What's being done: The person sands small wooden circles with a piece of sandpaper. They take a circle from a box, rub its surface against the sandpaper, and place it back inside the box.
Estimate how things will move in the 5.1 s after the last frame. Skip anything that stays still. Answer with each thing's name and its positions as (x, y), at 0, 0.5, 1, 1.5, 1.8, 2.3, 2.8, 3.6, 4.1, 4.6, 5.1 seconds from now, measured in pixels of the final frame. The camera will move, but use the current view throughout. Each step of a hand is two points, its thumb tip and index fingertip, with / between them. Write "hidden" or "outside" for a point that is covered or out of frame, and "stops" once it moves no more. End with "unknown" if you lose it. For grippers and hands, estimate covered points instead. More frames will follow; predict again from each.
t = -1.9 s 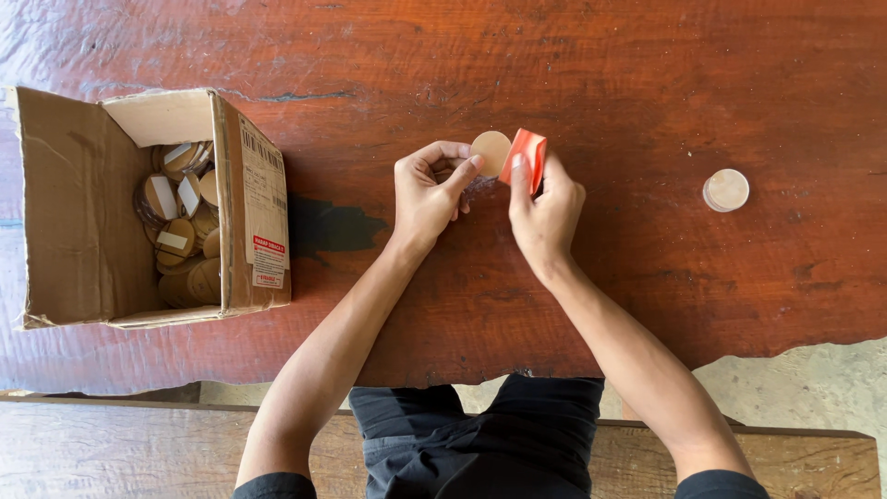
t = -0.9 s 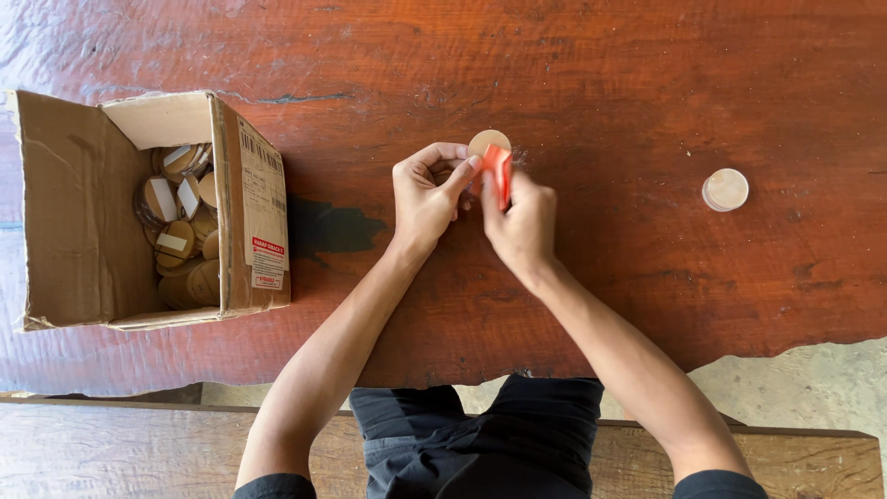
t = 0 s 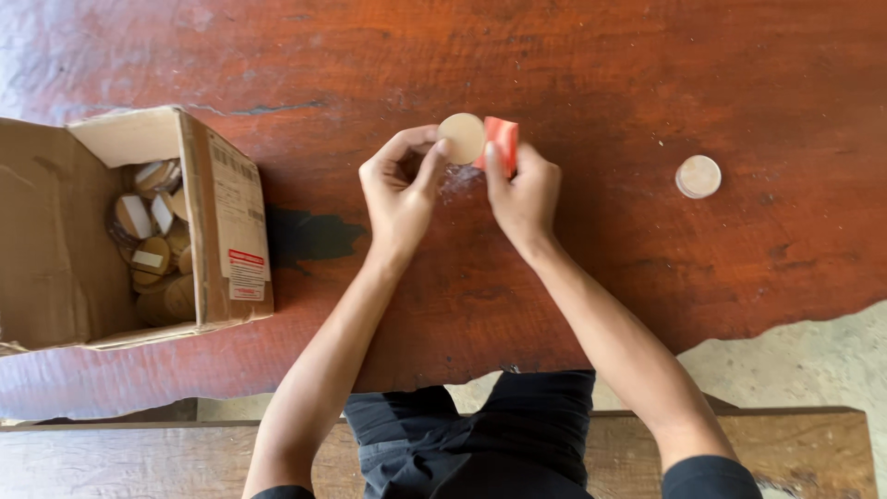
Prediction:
folded orange sandpaper: (500, 143) (497, 145) (487, 152) (478, 153) (488, 155) (501, 157) (501, 158) (496, 157) (502, 154) (524, 153) (509, 158)
small wooden circle: (462, 139) (710, 175) hidden hidden hidden (707, 188) stops
small wooden circle: hidden hidden hidden hidden hidden hidden hidden (109, 243) (252, 193) (471, 150) (477, 159)
left hand: (452, 146)/(453, 139) (694, 167)/(703, 172) (716, 193)/(693, 176) (691, 190)/(716, 186) (695, 201)/(725, 150) (272, 264)/(292, 232) (181, 289)/(159, 279) (82, 247)/(95, 220) (227, 184)/(239, 207) (459, 145)/(455, 149) (469, 161)/(461, 167)
right hand: (495, 150)/(507, 181) (494, 147)/(504, 175) (481, 157)/(498, 183) (474, 156)/(493, 187) (486, 158)/(504, 190) (496, 163)/(513, 188) (499, 161)/(517, 194) (494, 159)/(509, 192) (498, 155)/(511, 188) (518, 151)/(517, 163) (500, 160)/(502, 174)

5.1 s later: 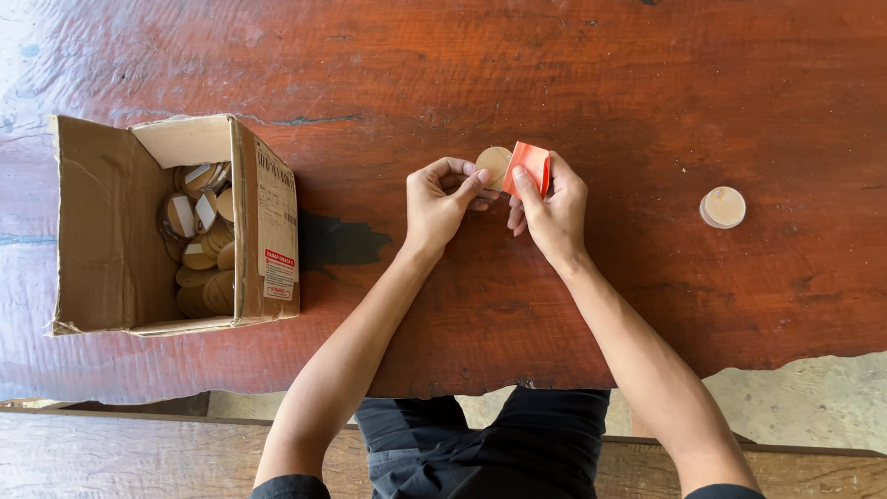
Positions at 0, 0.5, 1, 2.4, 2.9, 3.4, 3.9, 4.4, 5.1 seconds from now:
folded orange sandpaper: (528, 168) (513, 178) (513, 178) (533, 173) (529, 175) (527, 174) (517, 180) (506, 190) (523, 179)
right hand: (519, 169)/(520, 183) (510, 177)/(510, 185) (508, 179)/(507, 187) (519, 178)/(516, 192) (517, 179)/(516, 195) (515, 180)/(514, 195) (512, 183)/(511, 194) (507, 189)/(505, 197) (512, 183)/(513, 195)

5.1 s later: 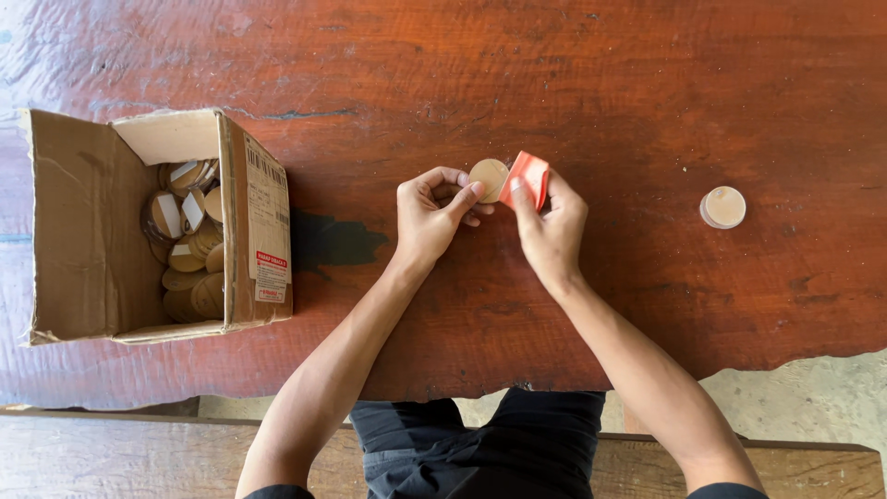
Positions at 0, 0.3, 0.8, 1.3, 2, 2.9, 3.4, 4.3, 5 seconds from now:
folded orange sandpaper: (527, 179) (521, 181) (502, 190) (533, 170) (505, 188) (515, 178) (529, 168) (530, 168) (509, 180)
right hand: (515, 182)/(516, 195) (510, 185)/(516, 201) (498, 189)/(505, 208) (516, 176)/(525, 197) (499, 183)/(511, 208) (507, 180)/(523, 201) (516, 174)/(533, 197) (518, 172)/(535, 196) (503, 181)/(521, 201)

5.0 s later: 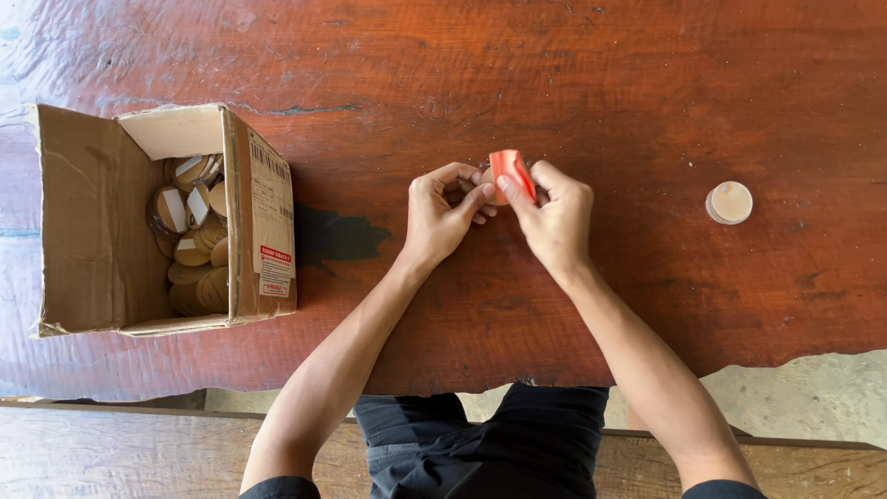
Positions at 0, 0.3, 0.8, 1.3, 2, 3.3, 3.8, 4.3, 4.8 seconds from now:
folded orange sandpaper: (511, 175) (525, 165) (507, 179) (511, 172) (514, 172) (507, 175) (492, 191) (493, 191) (505, 176)
small wooden circle: (496, 186) (501, 184) (496, 191) (497, 190) (491, 193) (496, 203) (496, 211) (497, 208) (498, 204)
left hand: (492, 185)/(487, 186) (493, 185)/(488, 187) (492, 187)/(487, 189) (492, 187)/(487, 187) (484, 192)/(481, 191) (486, 203)/(483, 202) stops
right hand: (506, 176)/(523, 196) (513, 170)/(532, 191) (500, 175)/(520, 191) (503, 176)/(522, 189) (503, 175)/(521, 189) (500, 182)/(519, 187) (486, 194)/(496, 187) (491, 193)/(495, 183) (497, 187)/(503, 177)

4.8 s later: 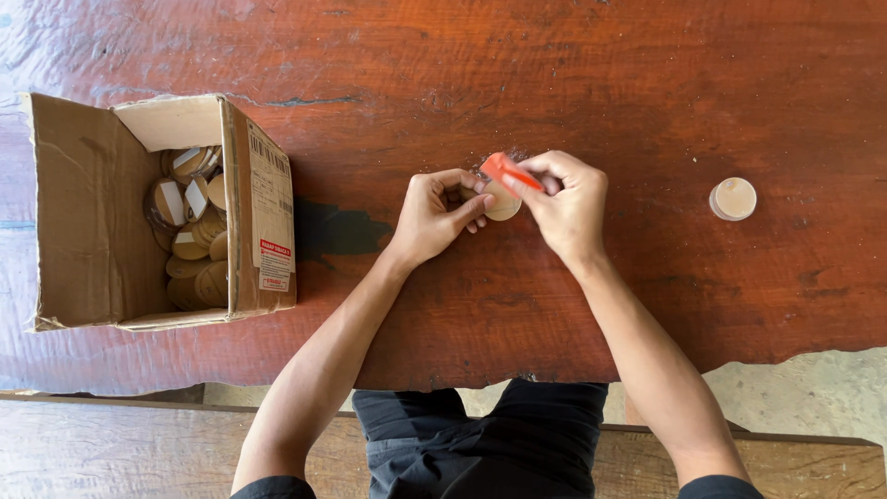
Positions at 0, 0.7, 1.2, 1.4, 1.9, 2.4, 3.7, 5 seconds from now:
folded orange sandpaper: (510, 172) (499, 185) (507, 175) (520, 171) (503, 182) (503, 185) (499, 192) (506, 192)
small wooden circle: (502, 200) (496, 202) (495, 193) (495, 190) (491, 186) (487, 182) (488, 177) (489, 173)
left hand: (492, 200)/(489, 199) (491, 198)/(488, 195) (487, 192)/(483, 190) (486, 191)/(482, 190) (485, 187)/(482, 187) (485, 186)/(480, 186) (479, 181)/(473, 182) (479, 178)/(472, 180)
right hand: (501, 183)/(508, 173) (498, 183)/(512, 183) (507, 176)/(523, 186) (517, 173)/(532, 184) (505, 177)/(522, 191) (501, 181)/(516, 196) (498, 191)/(501, 204) (496, 195)/(503, 222)

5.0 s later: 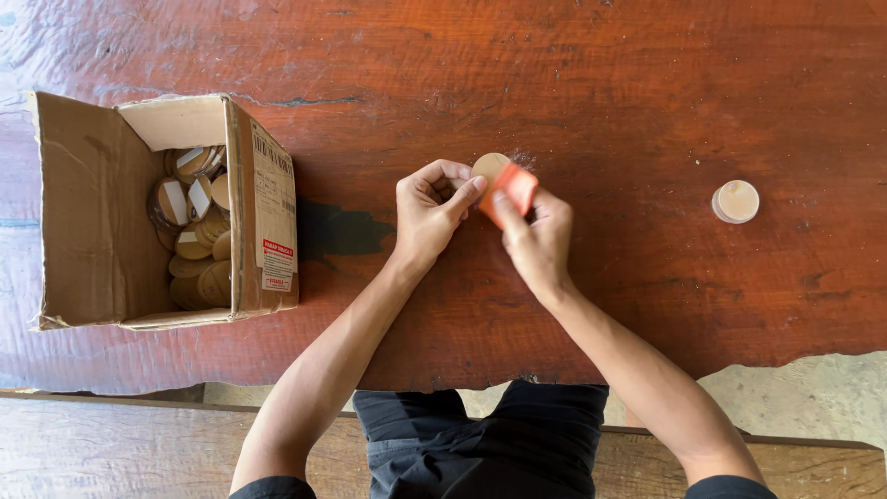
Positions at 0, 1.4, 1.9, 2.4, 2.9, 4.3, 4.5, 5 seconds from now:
folded orange sandpaper: (509, 193) (514, 183) (506, 188) (540, 164) (540, 155) (532, 163) stops
small wooden circle: (492, 173) (489, 177) (490, 176) (503, 170) (771, 193) (752, 220) stops
left hand: (482, 178)/(475, 180) (482, 179)/(474, 180) (482, 179)/(475, 180) (495, 173)/(492, 170) (756, 191)/(765, 195) (682, 248)/(663, 219) (434, 220)/(439, 205) (170, 220)/(184, 218)
right hand: (499, 195)/(505, 222) (505, 185)/(512, 209) (499, 191)/(509, 211) (532, 171)/(534, 193) (537, 159)/(532, 186) (532, 175)/(541, 189) (537, 172)/(545, 196) (533, 167)/(537, 200)

